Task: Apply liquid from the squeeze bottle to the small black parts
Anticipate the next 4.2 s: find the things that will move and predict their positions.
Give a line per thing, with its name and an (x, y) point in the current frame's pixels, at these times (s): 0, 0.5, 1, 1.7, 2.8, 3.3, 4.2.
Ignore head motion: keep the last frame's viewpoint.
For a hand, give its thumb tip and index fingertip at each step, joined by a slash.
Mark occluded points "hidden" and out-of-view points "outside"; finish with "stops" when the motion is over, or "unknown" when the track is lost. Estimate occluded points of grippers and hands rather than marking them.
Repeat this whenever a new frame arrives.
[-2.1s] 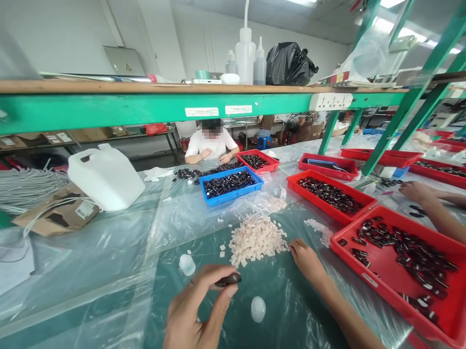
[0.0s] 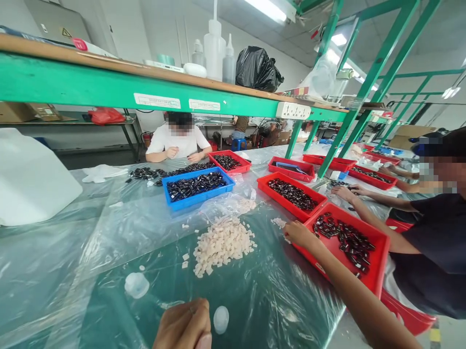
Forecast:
small black part: hidden hidden (204, 347) (214, 325) outside outside outside
tiny translucent insert: hidden hidden hidden (246, 297) (220, 341) outside outside
right hand: (280, 235)/(280, 229) (279, 235)/(278, 228) (277, 239)/(279, 240) (249, 297)/(247, 299) (238, 345)/outside outside/(234, 346) outside

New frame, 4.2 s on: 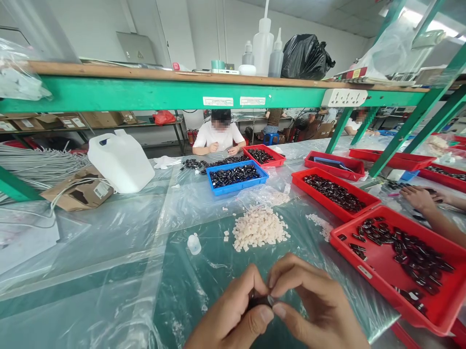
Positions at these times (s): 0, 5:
left hand: (272, 304)/(259, 312) outside
right hand: (271, 302)/(273, 307) (191, 330)/(196, 319)

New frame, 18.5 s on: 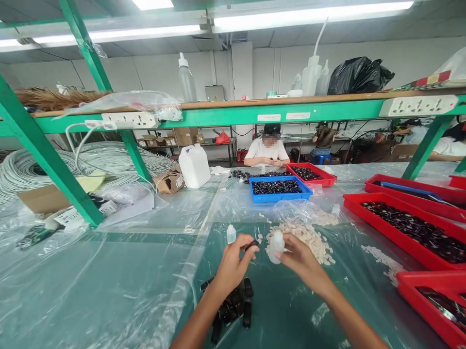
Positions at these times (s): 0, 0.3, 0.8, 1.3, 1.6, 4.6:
translucent squeeze bottle: (276, 246) (265, 245) (265, 246) (282, 263) (286, 265) (316, 282)
small black part: (251, 245) (242, 251) (242, 254) (257, 271) (259, 274) (270, 285)
left hand: (256, 250)/(256, 249) (244, 251)/(245, 248) (242, 254)/(246, 256) (259, 274)/(261, 274) (261, 274)/(263, 274) (268, 285)/(274, 284)
right hand: (273, 253)/(271, 247) (264, 249)/(259, 236) (269, 244)/(262, 238) (289, 260)/(281, 248) (291, 264)/(282, 255) (311, 279)/(308, 264)

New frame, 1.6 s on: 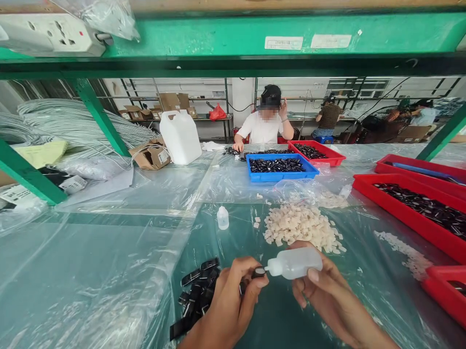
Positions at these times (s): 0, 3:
translucent squeeze bottle: (296, 263) (356, 302)
small black part: (257, 273) (274, 294)
left hand: (260, 273)/(263, 273) (272, 296)/(280, 290)
right hand: (306, 264)/(292, 249) (354, 302)/(342, 272)

